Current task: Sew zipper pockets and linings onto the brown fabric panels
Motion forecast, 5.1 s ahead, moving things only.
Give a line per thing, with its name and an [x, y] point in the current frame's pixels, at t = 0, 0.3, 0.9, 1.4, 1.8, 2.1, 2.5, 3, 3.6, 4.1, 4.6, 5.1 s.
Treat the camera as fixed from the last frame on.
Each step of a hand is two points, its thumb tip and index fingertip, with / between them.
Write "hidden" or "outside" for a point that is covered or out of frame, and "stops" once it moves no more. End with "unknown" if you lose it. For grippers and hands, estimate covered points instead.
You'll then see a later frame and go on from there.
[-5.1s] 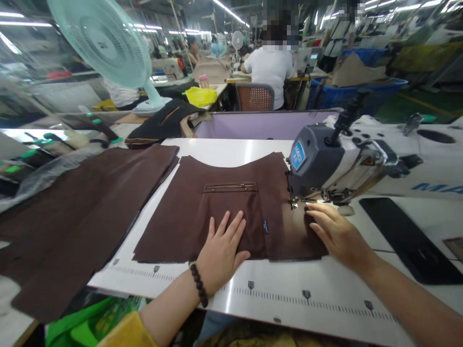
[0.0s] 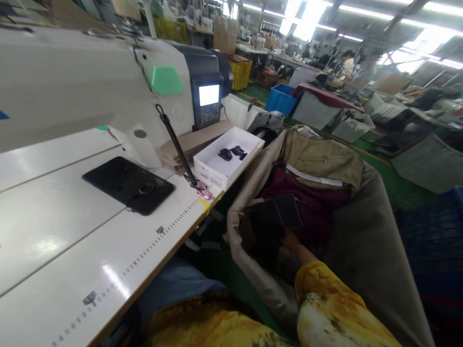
brown zipper pocket piece with tan lining: hidden [276, 220] hidden hidden hidden hidden hidden outside outside outside outside outside

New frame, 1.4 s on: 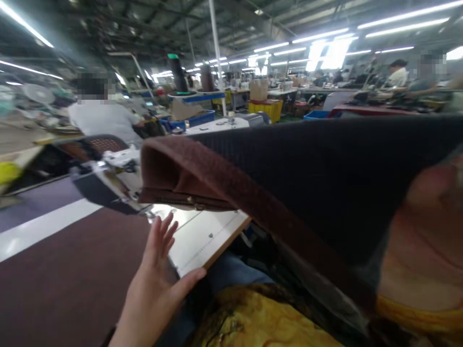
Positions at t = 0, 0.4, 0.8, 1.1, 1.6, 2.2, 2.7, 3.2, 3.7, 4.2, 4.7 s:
brown zipper pocket piece with tan lining: hidden hidden [103, 302] [110, 296] [139, 286] [139, 270] [151, 269] stops

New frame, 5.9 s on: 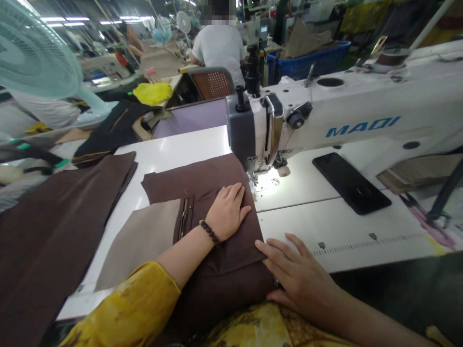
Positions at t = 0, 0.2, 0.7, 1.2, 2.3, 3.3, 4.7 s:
plain brown fabric panel: [195, 185] [194, 185] [194, 185] [196, 189] [203, 182] [202, 176] [210, 272]
brown zipper pocket piece with tan lining: [203, 227] [200, 227] [199, 227] [201, 239] [208, 227] [209, 217] [208, 213]
left hand: [250, 205]/[245, 189] [249, 206]/[245, 188] [250, 206]/[245, 188] [254, 215]/[250, 196] [258, 212]/[256, 191] [256, 200]/[253, 182] [250, 242]/[260, 235]
right hand: [263, 295]/[262, 264] [269, 298]/[265, 267] [274, 300]/[265, 276] [274, 304]/[265, 286] [273, 292]/[264, 268] [272, 281]/[264, 249] [271, 262]/[267, 239]

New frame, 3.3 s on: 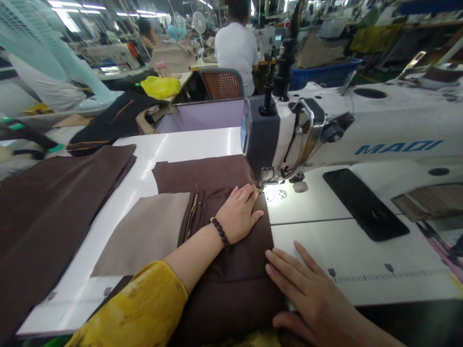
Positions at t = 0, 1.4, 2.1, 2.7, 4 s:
plain brown fabric panel: [206, 180] [206, 298] [215, 264] [217, 233] [257, 263]
brown zipper pocket piece with tan lining: [208, 227] [208, 222] [213, 193] [212, 176] [213, 239]
left hand: [261, 211]/[259, 191] [253, 261]/[264, 253] [249, 221]/[258, 217] [246, 199]/[255, 197] [222, 235]/[224, 211]
right hand: [275, 312]/[267, 270] [276, 287]/[272, 259] [270, 243]/[266, 221] [265, 216]/[262, 202] [285, 222]/[277, 209]

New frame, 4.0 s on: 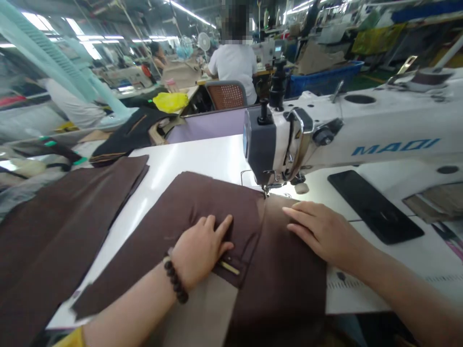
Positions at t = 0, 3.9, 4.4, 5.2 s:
plain brown fabric panel: [264, 265] hidden hidden [286, 253]
brown zipper pocket piece with tan lining: [221, 241] hidden hidden [205, 223]
tan fabric strip: hidden outside [403, 285] [258, 297]
right hand: [289, 224]/[282, 212] outside [420, 315]/[401, 308] outside/[238, 310]

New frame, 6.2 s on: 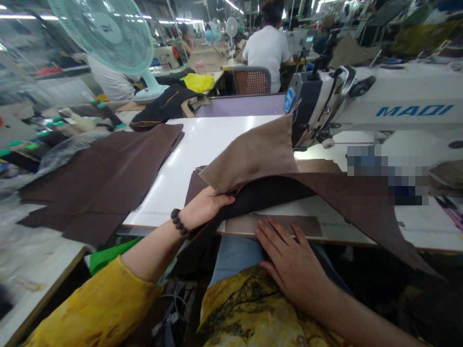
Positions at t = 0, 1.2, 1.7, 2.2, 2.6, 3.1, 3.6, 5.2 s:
plain brown fabric panel: [311, 188] [325, 206] [303, 213] [322, 216] [301, 207] [294, 199] [298, 196] [224, 182]
brown zipper pocket piece with tan lining: [253, 162] [266, 175] [280, 200] [278, 227] [271, 222] [264, 214] [262, 211] [260, 190]
tan fabric strip: [273, 226] [269, 227] [256, 233] hidden hidden hidden hidden hidden
left hand: [235, 198]/[238, 198] [241, 205]/[243, 202] [242, 221]/[245, 227] [230, 236]/[249, 244] [252, 249]/[255, 232] [246, 184]/[249, 175] [259, 189]/[261, 170] [276, 194]/[259, 164]
right hand: [261, 256]/[255, 231] [260, 260]/[253, 232] [274, 275]/[260, 246] unknown

